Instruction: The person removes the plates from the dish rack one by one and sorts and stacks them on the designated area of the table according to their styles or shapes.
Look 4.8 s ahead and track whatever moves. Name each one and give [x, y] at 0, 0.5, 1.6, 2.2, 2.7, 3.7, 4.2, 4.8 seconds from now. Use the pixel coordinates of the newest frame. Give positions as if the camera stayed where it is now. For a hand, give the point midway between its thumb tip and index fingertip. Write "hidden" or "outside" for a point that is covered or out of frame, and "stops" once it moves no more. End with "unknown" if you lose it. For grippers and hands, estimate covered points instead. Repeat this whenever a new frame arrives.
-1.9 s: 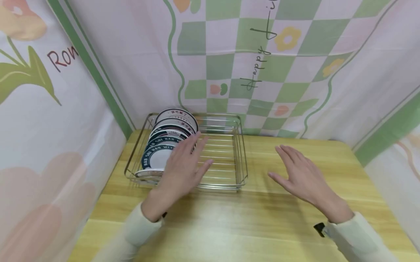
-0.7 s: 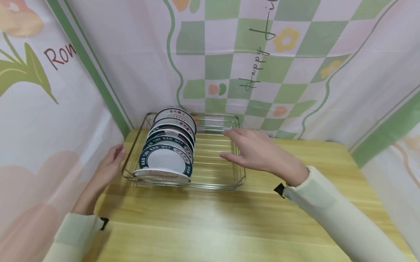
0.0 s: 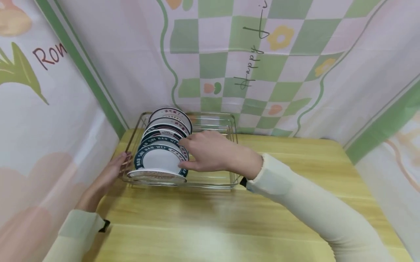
white plate with orange sunburst: [157, 176] [157, 176] [139, 176] [142, 176] [142, 174] [137, 171] [148, 156] [190, 127]
right hand: [189, 156] [166, 168] [158, 173] [159, 172] [159, 170] [158, 171] [166, 154] [204, 117]

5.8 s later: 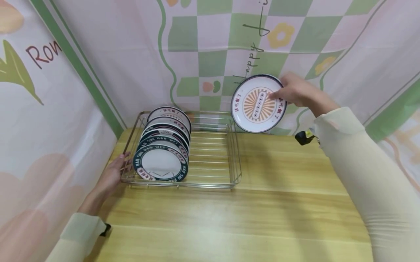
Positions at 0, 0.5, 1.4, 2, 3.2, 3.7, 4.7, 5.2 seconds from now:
white plate with orange sunburst: [259, 104] [278, 119] [269, 141] [264, 144] [260, 146] stops
right hand: [279, 98] [299, 116] [289, 141] [283, 144] [282, 149] [282, 151] [283, 150] [283, 137]

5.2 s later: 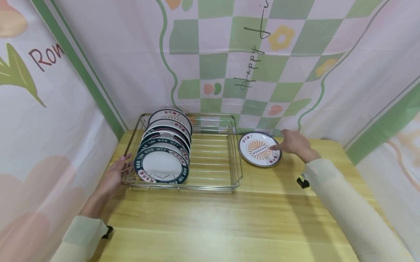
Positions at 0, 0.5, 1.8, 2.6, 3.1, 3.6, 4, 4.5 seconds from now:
right hand: [284, 140] [275, 130] [195, 139] [172, 155] [170, 157] [169, 159] [170, 154] [171, 153]

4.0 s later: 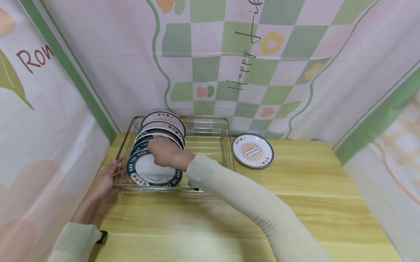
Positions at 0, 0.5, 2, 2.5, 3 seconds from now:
white plate with green lettered rim: [154, 168] [155, 168] [177, 145] [197, 134] hidden
right hand: [163, 156] [164, 155] [188, 134] [209, 124] unknown

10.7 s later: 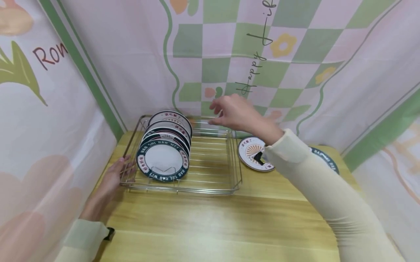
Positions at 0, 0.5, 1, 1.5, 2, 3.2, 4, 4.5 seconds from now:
white plate with green lettered rim: [163, 161] [163, 161] [163, 161] [162, 161] [161, 162] [166, 155] [202, 131] [246, 118]
right hand: [218, 117] [187, 131] [173, 143] [170, 150] [170, 152] [176, 145] [217, 124] [264, 111]

